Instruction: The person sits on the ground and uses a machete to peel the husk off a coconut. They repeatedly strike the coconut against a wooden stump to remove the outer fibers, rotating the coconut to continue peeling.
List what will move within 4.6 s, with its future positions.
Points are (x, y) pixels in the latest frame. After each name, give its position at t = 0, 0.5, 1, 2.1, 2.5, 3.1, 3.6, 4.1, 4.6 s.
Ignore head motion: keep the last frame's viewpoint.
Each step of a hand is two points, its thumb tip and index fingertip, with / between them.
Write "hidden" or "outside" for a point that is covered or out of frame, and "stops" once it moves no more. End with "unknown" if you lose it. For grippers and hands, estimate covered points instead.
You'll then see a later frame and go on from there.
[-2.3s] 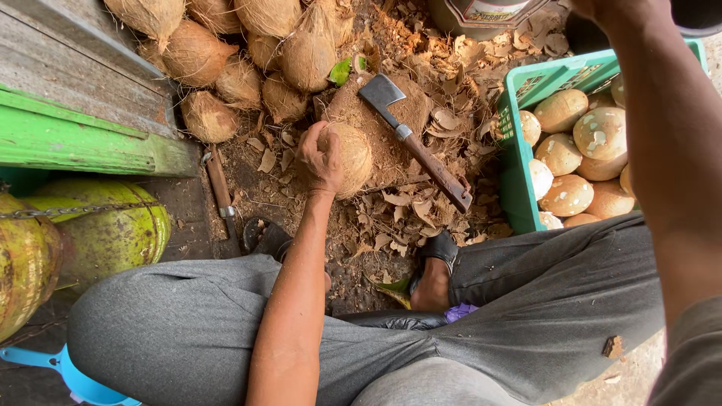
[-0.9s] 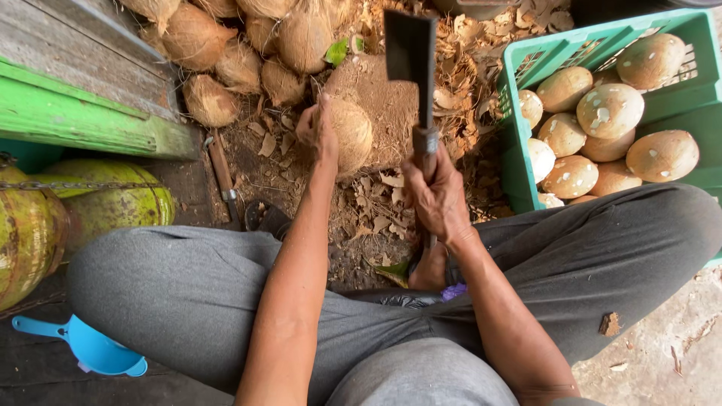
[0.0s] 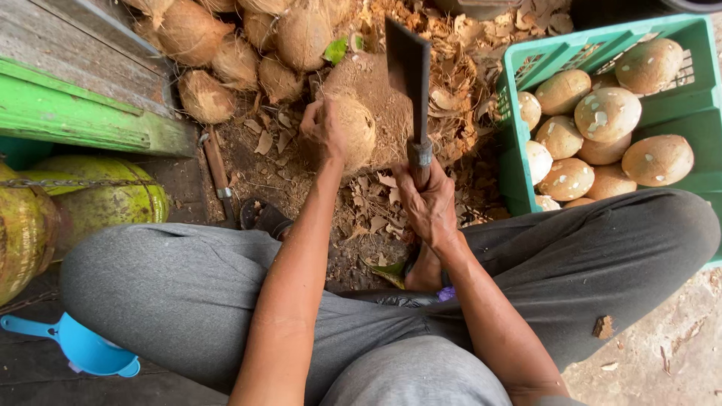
wooden-handled machete with broad blade: (421, 147) (416, 158) (390, 162) (436, 148) (439, 146) (398, 164) (395, 167) (403, 159) (400, 164)
right hand: (401, 177)/(405, 183) (395, 171)/(404, 190) (387, 174)/(395, 191) (408, 168)/(412, 182) (409, 170)/(414, 188) (385, 182)/(394, 198) (389, 184)/(401, 199) stops

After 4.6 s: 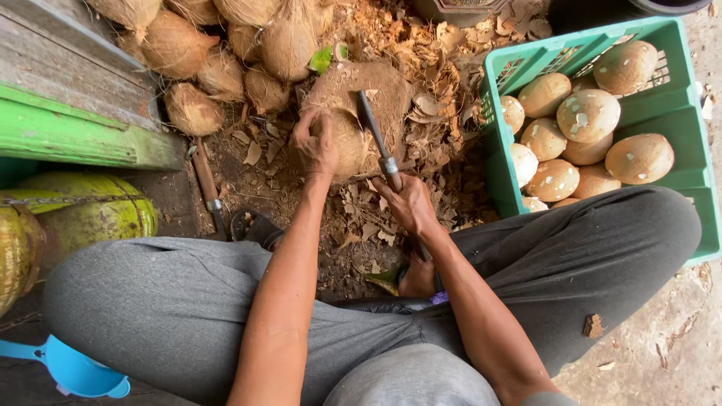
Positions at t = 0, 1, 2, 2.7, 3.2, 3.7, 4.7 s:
wooden-handled machete with broad blade: (388, 165) (409, 152) (379, 165) (390, 156) (398, 157) (406, 153) (386, 165)
left hand: (324, 113)/(323, 119) (315, 104)/(320, 117) (317, 106)/(320, 118) (327, 107)/(329, 119) (335, 118)/(321, 113) (321, 112)/(318, 133) (326, 109)/(324, 122)

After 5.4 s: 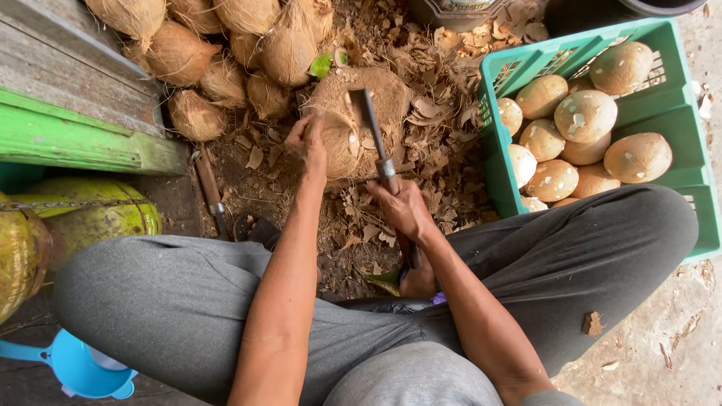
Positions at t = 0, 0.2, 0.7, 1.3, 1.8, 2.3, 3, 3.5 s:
wooden-handled machete with broad blade: (386, 167) (413, 153) (417, 160) (381, 159) (385, 152) (381, 163) (385, 167) (395, 150)
left hand: (321, 111)/(320, 112) (319, 112)/(324, 116) (321, 114)/(327, 131) (324, 108)/(323, 115) (327, 111)/(330, 120) (339, 118)/(318, 123) (335, 126)/(313, 130) (318, 110)/(318, 120)
right hand: (376, 182)/(388, 197) (385, 171)/(394, 193) (384, 169)/(385, 187) (368, 177)/(380, 196) (373, 174)/(379, 188) (373, 180)/(381, 184) (373, 183)/(384, 190) (381, 168)/(385, 176)

